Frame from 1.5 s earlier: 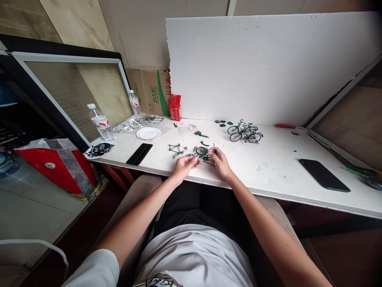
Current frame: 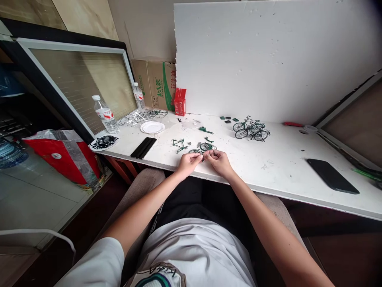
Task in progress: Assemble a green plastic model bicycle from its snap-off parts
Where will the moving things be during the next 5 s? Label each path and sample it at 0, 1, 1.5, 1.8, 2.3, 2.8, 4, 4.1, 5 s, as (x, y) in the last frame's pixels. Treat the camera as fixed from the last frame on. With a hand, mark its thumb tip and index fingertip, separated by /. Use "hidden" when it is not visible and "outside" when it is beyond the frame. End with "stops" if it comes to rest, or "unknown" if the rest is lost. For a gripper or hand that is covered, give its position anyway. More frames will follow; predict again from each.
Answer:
model handlebar and fork piece: (201, 157) (202, 156) (203, 158) (203, 158) (202, 158) (195, 150) (191, 151) stops
tiny metal screwdriver: (212, 155) (213, 154) (213, 155) (213, 155) (216, 147) (220, 147) (212, 152) stops
left hand: (204, 156)/(204, 156) (205, 156)/(204, 155) (204, 156)/(205, 155) (204, 157)/(204, 156) (204, 155)/(205, 156) (197, 148)/(197, 150) (196, 152)/(195, 155) stops
right hand: (205, 154)/(204, 157) (206, 153)/(205, 156) (206, 154)/(205, 156) (205, 154)/(205, 156) (214, 148)/(212, 149) (216, 145)/(215, 145) (207, 152)/(206, 151) stops

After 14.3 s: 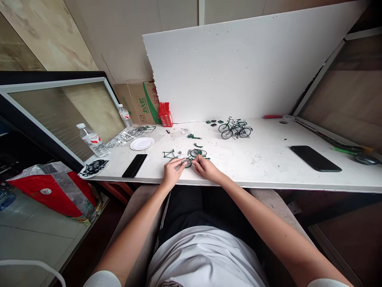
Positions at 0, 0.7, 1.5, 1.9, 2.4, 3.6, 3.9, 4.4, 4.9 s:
right hand: (193, 162)/(197, 165) (193, 160)/(198, 166) (193, 160)/(194, 168) (193, 160)/(194, 169) (195, 158)/(194, 158) (190, 167)/(190, 166) (191, 164)/(191, 164) (190, 167)/(190, 167) (189, 170)/(189, 169)

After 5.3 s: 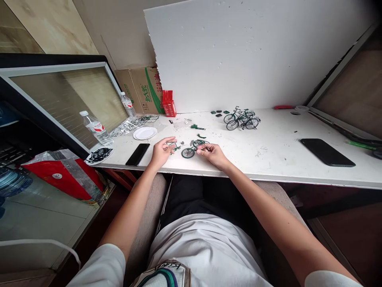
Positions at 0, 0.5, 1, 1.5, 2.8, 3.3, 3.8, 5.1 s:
green model bicycle frame: (173, 146) (173, 146) (176, 146) (189, 150) (190, 152) (191, 153) (192, 150) (187, 155)
left hand: (178, 146)/(176, 138) (176, 152)/(175, 145) (175, 150)/(175, 149) (187, 151)/(189, 149) (189, 154)/(191, 152) (192, 157)/(193, 155) (192, 152)/(193, 150) (191, 154)/(191, 150)
right hand: (197, 151)/(198, 151) (194, 154)/(196, 153) (195, 155)/(198, 154) (195, 152)/(197, 153) (195, 155)/(198, 158) (196, 159)/(201, 161) (198, 149)/(200, 155) (195, 147)/(193, 151)

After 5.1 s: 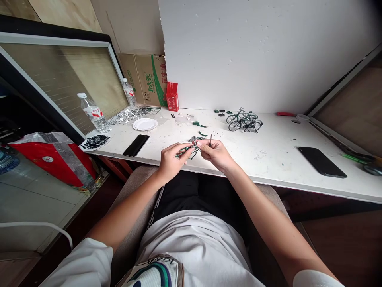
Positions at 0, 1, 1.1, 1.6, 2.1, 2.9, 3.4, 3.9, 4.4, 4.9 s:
green model bicycle frame: (189, 151) (187, 152) (187, 152) (189, 146) (190, 143) (193, 143) (191, 145) (201, 147) stops
model handlebar and fork piece: (195, 145) (194, 148) (194, 147) (181, 139) (178, 135) (182, 136) (183, 135) (178, 139) (178, 137) (183, 143)
tiny metal screwdriver: (211, 140) (207, 141) (207, 140) (207, 138) (205, 143) (207, 139) (201, 145) (214, 137) (223, 142) hidden
left hand: (193, 150)/(193, 146) (191, 153)/(190, 150) (190, 152)/(190, 150) (184, 140)/(181, 140) (180, 135)/(178, 137) (183, 139)/(188, 140) (184, 138)/(190, 141) (179, 135)/(181, 139) (177, 137)/(181, 140) (187, 143)/(187, 147)
right hand: (198, 143)/(195, 147) (195, 145)/(196, 151) (195, 145)/(197, 152) (198, 137)/(194, 142) (194, 145)/(194, 150) (199, 138)/(198, 146) (194, 145)/(198, 153) (215, 135)/(214, 141) (222, 143)/(223, 144) (200, 152)/(197, 143)

